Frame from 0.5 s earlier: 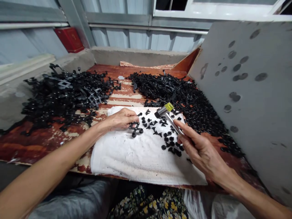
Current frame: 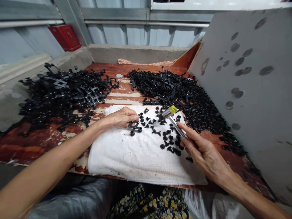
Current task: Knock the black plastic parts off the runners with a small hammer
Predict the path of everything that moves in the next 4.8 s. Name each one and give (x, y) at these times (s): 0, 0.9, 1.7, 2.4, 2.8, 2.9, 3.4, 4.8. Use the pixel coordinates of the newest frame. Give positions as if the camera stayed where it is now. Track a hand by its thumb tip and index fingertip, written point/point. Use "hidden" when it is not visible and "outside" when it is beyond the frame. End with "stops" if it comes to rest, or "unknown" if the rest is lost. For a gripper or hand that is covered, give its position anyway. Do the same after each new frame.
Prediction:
small hammer with yellow and black tips: (179, 130) (162, 118) (154, 115) (158, 116) (160, 123) (157, 126) (169, 130) (165, 129)
black plastic lattice runner: (135, 127) (133, 126) (133, 126) (137, 131) (140, 129) (136, 134) (133, 131) (133, 131)
left hand: (141, 119)/(135, 124) (139, 119)/(133, 122) (138, 119)/(132, 122) (144, 125)/(135, 130) (133, 125)/(125, 135) (136, 128)/(127, 138) (137, 126)/(136, 131) (139, 128)/(132, 132)
right hand: (184, 138)/(175, 123) (172, 130)/(161, 115) (167, 128)/(154, 112) (151, 120)/(149, 115) (152, 124)/(154, 125) (149, 127)/(151, 127) (163, 131)/(166, 134) (166, 133)/(158, 122)

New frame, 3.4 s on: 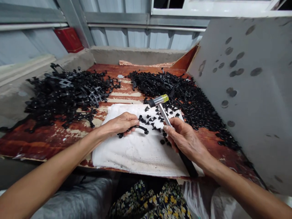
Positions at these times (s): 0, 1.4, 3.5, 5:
small hammer with yellow and black tips: (169, 125) (165, 125) (206, 133) (215, 141)
left hand: (139, 122)/(138, 127) (140, 124)/(134, 127) (79, 56)/(73, 62) (171, 117)/(174, 124)
right hand: (163, 125)/(166, 129) (166, 129)/(159, 119) (205, 132)/(202, 125) (213, 136)/(210, 134)

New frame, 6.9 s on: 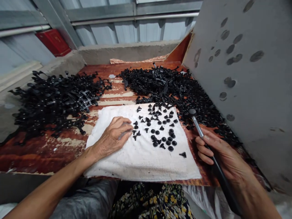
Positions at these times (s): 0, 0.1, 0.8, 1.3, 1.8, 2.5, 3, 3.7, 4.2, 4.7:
left hand: (130, 131)/(134, 131) (131, 130)/(133, 132) (128, 127)/(129, 131) (134, 126)/(137, 128) (126, 125)/(129, 129) (138, 126)/(141, 129) (133, 139)/(141, 142) (130, 133)/(132, 138) (132, 131)/(134, 133) (136, 131)/(138, 133)

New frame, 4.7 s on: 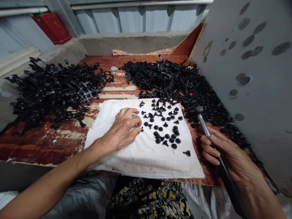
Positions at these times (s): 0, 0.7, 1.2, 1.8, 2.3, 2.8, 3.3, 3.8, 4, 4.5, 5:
left hand: (138, 126)/(140, 129) (140, 120)/(141, 124) (150, 118)/(152, 123) (150, 107)/(149, 109) (142, 110)/(143, 113) (137, 116)/(136, 118) (134, 107)/(133, 110) (135, 101)/(134, 104) (142, 99)/(139, 102) (144, 88)/(144, 87) (149, 74)/(151, 75)

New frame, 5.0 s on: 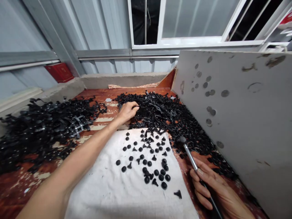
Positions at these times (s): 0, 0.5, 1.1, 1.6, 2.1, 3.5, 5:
small hammer with yellow and black tips: (197, 171) (207, 180) outside outside outside outside (146, 206)
black plastic lattice runner: (138, 109) (131, 131) outside outside outside (99, 182) (101, 177)
left hand: (138, 108)/(139, 109) (131, 142)/(127, 145) outside outside outside (112, 169)/(106, 175) (112, 166)/(106, 176)
right hand: (193, 168)/(189, 159) (200, 174)/(194, 173) outside outside outside (133, 213)/(139, 206) (136, 208)/(134, 199)

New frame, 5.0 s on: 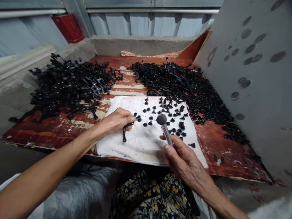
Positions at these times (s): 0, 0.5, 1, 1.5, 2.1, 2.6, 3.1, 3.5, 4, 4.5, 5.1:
small hammer with yellow and black tips: (170, 143) (157, 120) (155, 115) (151, 117) (160, 119) (149, 127) (153, 122) (167, 123) (169, 125) (166, 124) (164, 123)
black plastic lattice runner: (128, 125) (128, 125) (128, 124) (128, 125) (130, 127) (140, 137) (138, 128) (137, 124) stops
left hand: (136, 120)/(132, 125) (135, 120)/(132, 123) (136, 119)/(132, 123) (135, 120)/(132, 123) (137, 122)/(133, 128) (141, 136)/(139, 142) (144, 127)/(137, 125) (140, 121)/(134, 123) (139, 120)/(135, 121) stops
right hand: (164, 142)/(157, 140) (166, 131)/(154, 115) (167, 129)/(151, 113) (167, 130)/(150, 117) (158, 122)/(151, 114) (145, 130)/(147, 134) (148, 124)/(150, 128) (161, 124)/(163, 130) (162, 126)/(164, 131) (168, 130)/(159, 121) (178, 140)/(163, 118)

